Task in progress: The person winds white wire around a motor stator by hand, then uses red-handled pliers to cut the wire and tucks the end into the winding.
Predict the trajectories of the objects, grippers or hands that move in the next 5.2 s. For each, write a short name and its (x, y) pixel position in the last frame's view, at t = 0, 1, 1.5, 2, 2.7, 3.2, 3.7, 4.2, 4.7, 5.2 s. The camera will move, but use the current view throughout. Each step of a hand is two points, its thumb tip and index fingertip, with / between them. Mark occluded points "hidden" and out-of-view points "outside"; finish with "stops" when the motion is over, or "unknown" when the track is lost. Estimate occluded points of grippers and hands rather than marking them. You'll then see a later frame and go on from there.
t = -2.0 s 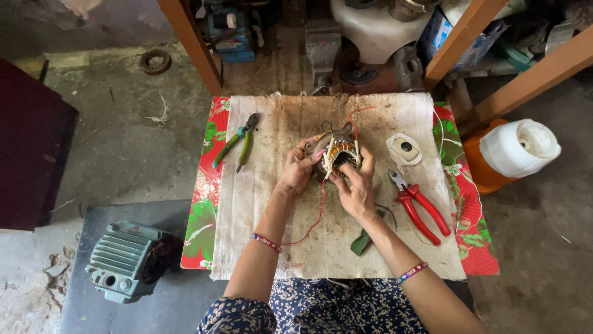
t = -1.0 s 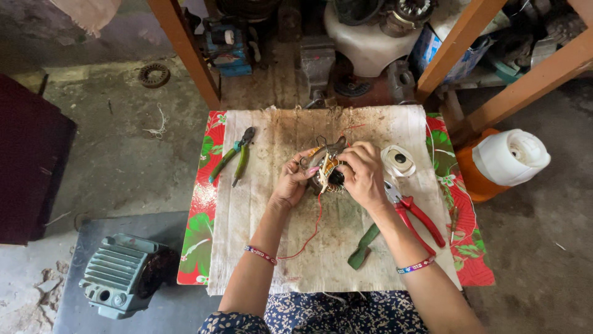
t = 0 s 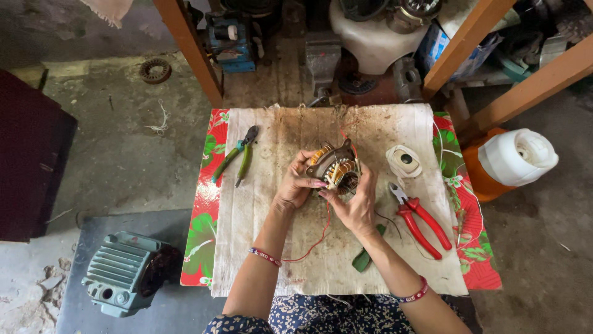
motor stator with copper windings: (335, 168) (335, 168) (335, 168) (340, 165) (345, 193) (345, 193) (344, 200) stops
left hand: (321, 182)/(317, 152) (321, 179)/(316, 154) (321, 177)/(316, 153) (309, 166)/(317, 159) (289, 170)/(312, 171) (301, 160)/(295, 162) (316, 154)/(324, 176) (312, 156)/(324, 164) (314, 156)/(321, 168) (316, 152)/(323, 167)
right hand: (322, 190)/(360, 159) (329, 177)/(352, 164) (330, 173)/(353, 166) (329, 165)/(355, 153) (407, 138)/(365, 143) (360, 135)/(326, 145) (363, 151)/(360, 147) (363, 150)/(343, 160) (354, 150)/(348, 152) (343, 148)/(350, 162)

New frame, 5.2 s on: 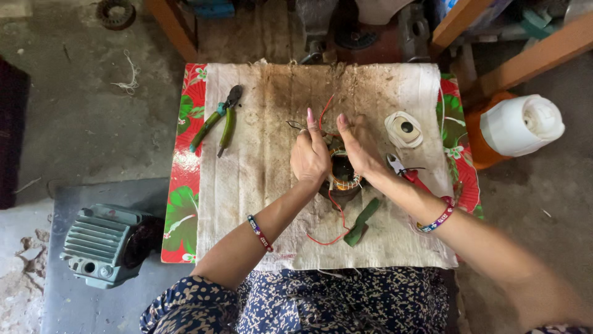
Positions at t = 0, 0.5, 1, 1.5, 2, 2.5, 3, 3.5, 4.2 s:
left hand: (313, 120)/(320, 136) (317, 120)/(322, 141) (320, 121)/(317, 147) (317, 122)/(321, 148) (316, 132)/(323, 153) (317, 122)/(319, 148) (318, 124)/(317, 152) (321, 122)/(315, 148) (334, 168)/(310, 162)
right hand: (344, 116)/(349, 131) (371, 130)/(356, 122) (346, 137)/(341, 129) (339, 132)/(360, 119) (389, 111)/(356, 116) (355, 118)/(328, 137) (341, 120)/(345, 140) (336, 124)/(343, 135) (350, 163)/(347, 139)

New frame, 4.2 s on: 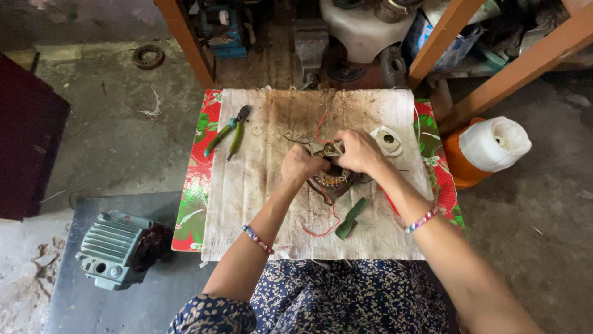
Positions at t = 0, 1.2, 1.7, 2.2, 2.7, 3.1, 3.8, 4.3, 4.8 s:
motor stator with copper windings: (332, 172) (331, 169) (333, 163) (332, 155) stops
left hand: (327, 165)/(307, 162) (310, 157)/(312, 168) (305, 170)/(308, 170) (328, 185)/(327, 183) (274, 153)/(271, 154) stops
right hand: (341, 160)/(338, 141) (353, 167)/(364, 165) (360, 140)/(359, 151) (358, 117)/(340, 132) (349, 180)/(351, 183) (348, 177)/(355, 187) (347, 175)/(353, 182) stops

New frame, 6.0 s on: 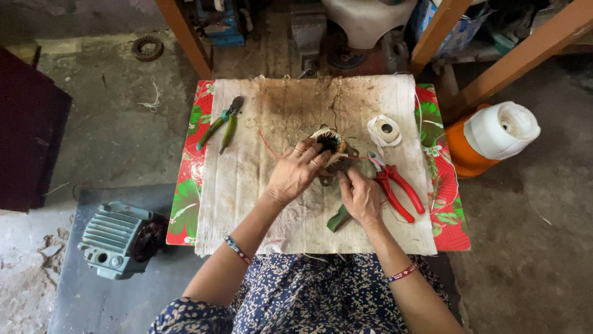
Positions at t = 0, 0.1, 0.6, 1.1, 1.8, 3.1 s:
left hand: (324, 171)/(327, 149) (324, 171)/(328, 150) (316, 168)/(330, 152) (318, 169)/(330, 153) (317, 160)/(326, 146) (313, 172)/(314, 156)
right hand: (340, 174)/(348, 180) (340, 174)/(348, 180) (340, 173)/(350, 181) (340, 173)/(349, 182) (332, 159)/(334, 146) (330, 157)/(334, 147)

